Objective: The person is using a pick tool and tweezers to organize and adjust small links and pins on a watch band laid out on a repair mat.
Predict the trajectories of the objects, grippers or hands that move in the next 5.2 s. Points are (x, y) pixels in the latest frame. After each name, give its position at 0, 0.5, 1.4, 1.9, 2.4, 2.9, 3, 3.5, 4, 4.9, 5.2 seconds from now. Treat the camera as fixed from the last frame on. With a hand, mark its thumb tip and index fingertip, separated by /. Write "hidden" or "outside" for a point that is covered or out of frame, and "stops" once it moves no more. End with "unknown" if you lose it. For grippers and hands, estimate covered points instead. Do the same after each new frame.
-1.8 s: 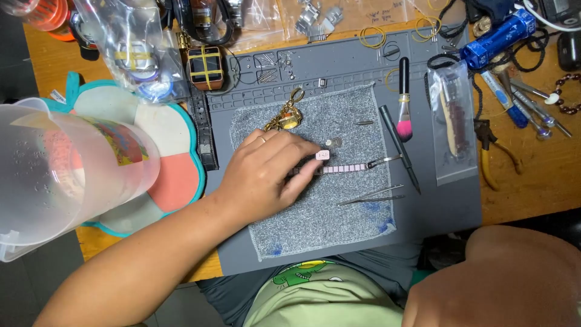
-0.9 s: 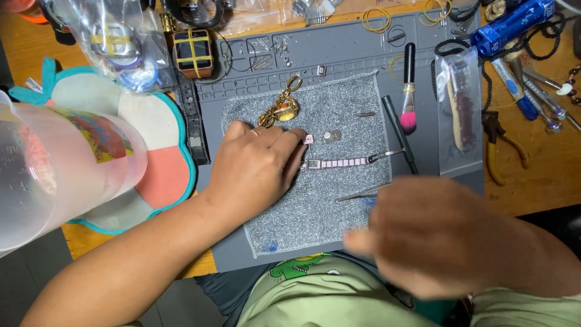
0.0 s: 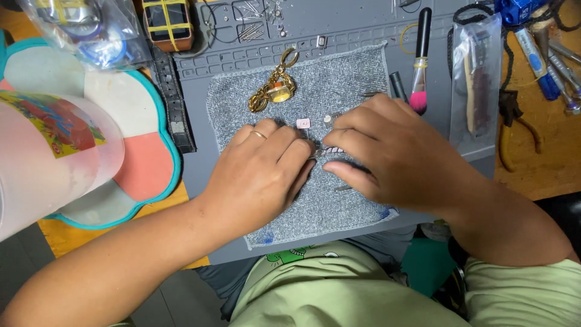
pink link watch band with case: (327, 152) (321, 157) (326, 167) (323, 163) (318, 168) (316, 179) (317, 180) (316, 181) (317, 173) (317, 165) (332, 179)
left hand: (314, 157)/(299, 155) (312, 170)/(316, 171) (317, 174)/(323, 159) (317, 177)/(325, 160) (315, 177)/(320, 174) (318, 183)/(314, 186) (318, 186)/(314, 186) (318, 187)/(319, 188) (315, 176)/(321, 179) (311, 164)/(322, 164) (322, 192)/(333, 169)
right hand: (327, 170)/(328, 141) (332, 162)/(334, 157) (337, 184)/(342, 175) (335, 181)/(342, 169) (337, 192)/(335, 175) (327, 195)/(331, 186) (330, 197)/(331, 187) (322, 202)/(327, 190) (316, 200)/(327, 181) (318, 187)/(331, 161) (329, 193)/(339, 160)

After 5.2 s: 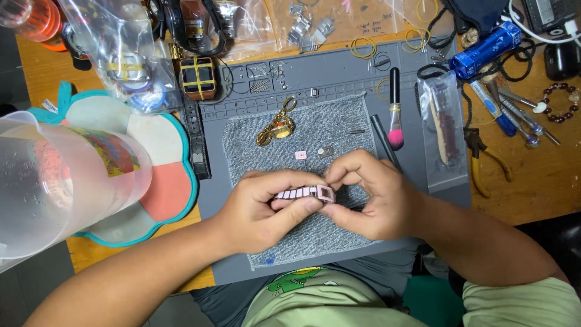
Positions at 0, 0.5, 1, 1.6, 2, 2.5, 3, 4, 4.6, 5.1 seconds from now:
pink link watch band with case: (324, 193) (326, 181) (323, 184) (324, 182) (324, 186) (322, 189) (322, 189) (325, 207) (321, 189) (315, 185)
left hand: (317, 203)/(325, 186) (313, 187)/(318, 176) (314, 188)/(304, 188) (313, 189)/(311, 188) (312, 194)/(309, 195) (305, 193)/(292, 204) (302, 187)/(282, 199) (322, 218)/(318, 214) (309, 191)/(306, 203) (298, 191)/(288, 200)
right hand: (324, 208)/(330, 180) (330, 189)/(327, 170) (328, 192)/(338, 192) (337, 185)/(341, 184) (342, 188)/(344, 191) (355, 190)/(366, 200) (359, 195)/(376, 208) (334, 213)/(346, 220) (346, 194)/(364, 208) (355, 185)/(386, 200)

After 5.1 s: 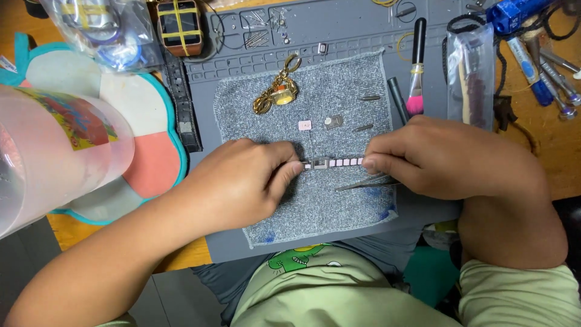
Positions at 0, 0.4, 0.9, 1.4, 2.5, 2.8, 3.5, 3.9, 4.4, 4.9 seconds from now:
pink link watch band with case: (320, 163) (320, 154) (318, 156) (314, 157) (314, 157) (314, 157) (306, 158) (308, 168) (304, 161) (314, 171)
pink-bristled brush with black handle: (417, 68) (417, 68) (417, 68) (417, 68) (412, 76) (416, 80) (333, 166) (342, 167) (333, 174) (338, 189)
left hand: (298, 170)/(287, 179) (289, 162)/(276, 166) (275, 164)/(260, 155) (300, 140)/(299, 124) (294, 140)/(294, 129) (302, 167)/(285, 157) (285, 158)/(280, 164) (306, 174)/(305, 169) (309, 178)/(311, 144) (303, 176)/(319, 149)
right hand: (364, 163)/(399, 181) (371, 159)/(390, 175) (394, 161)/(419, 156) (385, 120)/(396, 99) (411, 72)/(430, 63) (410, 74)/(406, 59) (347, 176)/(327, 166) (341, 182)/(332, 165) (333, 187)/(324, 169) (339, 206)/(322, 188)

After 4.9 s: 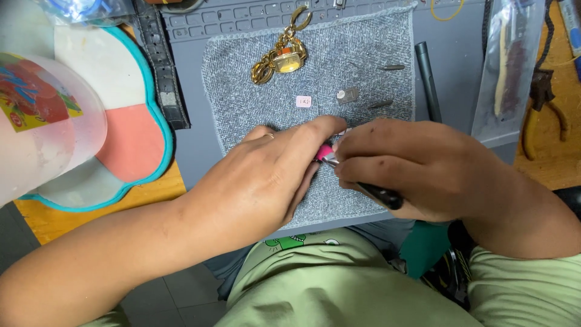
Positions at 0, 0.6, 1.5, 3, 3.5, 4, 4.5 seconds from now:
pink link watch band with case: (329, 156) (319, 142) (321, 138) stops
small pink watch dial with movement: (303, 102) (303, 102) (303, 102) (312, 105) (309, 111) (307, 112) (305, 114)
pink-bristled brush with black handle: (357, 178) (395, 162) (384, 131) (391, 123) (360, 128) (341, 131) (349, 128)
left hand: (316, 161)/(336, 129) (291, 163)/(344, 142) (283, 138)/(290, 113) (301, 115)/(298, 101) (291, 119)/(294, 105) (301, 117)/(290, 115) (300, 120)/(287, 116)
right hand: (358, 198)/(338, 177) (379, 175)/(374, 156) (378, 151)/(381, 130) (384, 144)/(389, 107) (359, 149)/(349, 121) (342, 148)/(328, 126) (351, 143)/(343, 121)

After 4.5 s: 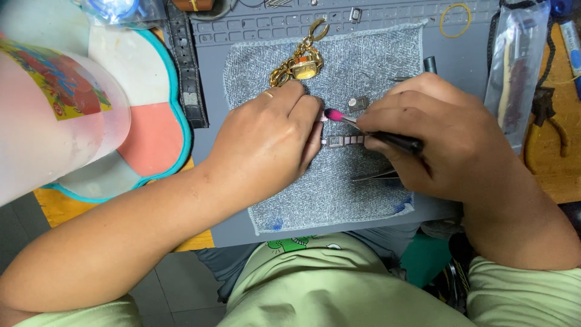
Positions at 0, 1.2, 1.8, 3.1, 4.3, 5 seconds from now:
small pink watch dial with movement: (323, 117) (329, 119) (329, 117) (337, 95) (334, 150) (338, 147)
pink-bristled brush with black handle: (369, 130) (374, 145) (392, 136) (466, 86) (392, 144) (378, 168)
left hand: (319, 122)/(307, 119) (323, 128)/(314, 118) (325, 123)/(311, 118) (320, 104)/(338, 101) (328, 164)/(314, 157) (323, 153)/(312, 157)
right hand: (368, 145)/(362, 124) (363, 159)/(357, 142) (376, 153)/(384, 126) (471, 110)/(473, 72) (362, 135)/(359, 124) (357, 155)/(349, 143)

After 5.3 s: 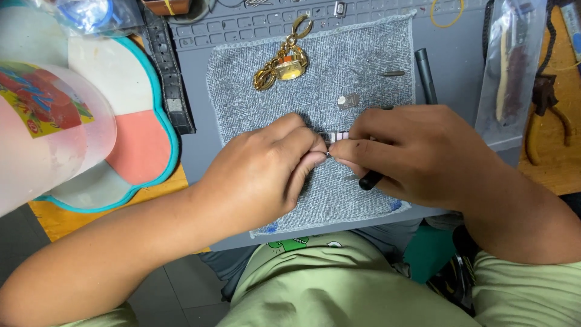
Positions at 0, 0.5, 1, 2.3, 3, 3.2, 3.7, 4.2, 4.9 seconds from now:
small pink watch dial with movement: (328, 153) (327, 152) (333, 142) (328, 138) stops
pink-bristled brush with black handle: (372, 178) (376, 181) (367, 159) (363, 160) (395, 125) (378, 125) (383, 125) (408, 162) (447, 119)
small metal watch case back: (349, 101) (349, 101) (349, 101) (349, 101) (349, 101) (351, 100) (355, 111) (355, 147) (327, 100)
left hand: (320, 157)/(316, 153) (318, 158)/(323, 148) (312, 151)/(303, 138) (312, 144)/(297, 141) (304, 151)/(294, 141) (296, 153)/(293, 142) (343, 148)/(352, 108) (348, 169)/(349, 159) (319, 119)/(333, 87)
right hand: (350, 163)/(341, 153) (344, 165)/(340, 151) (341, 151)/(343, 141) (345, 152)/(341, 139) (375, 108)/(364, 92) (371, 110)/(352, 94) (399, 119)/(373, 118) (366, 143)/(356, 139) (426, 148)/(413, 115)

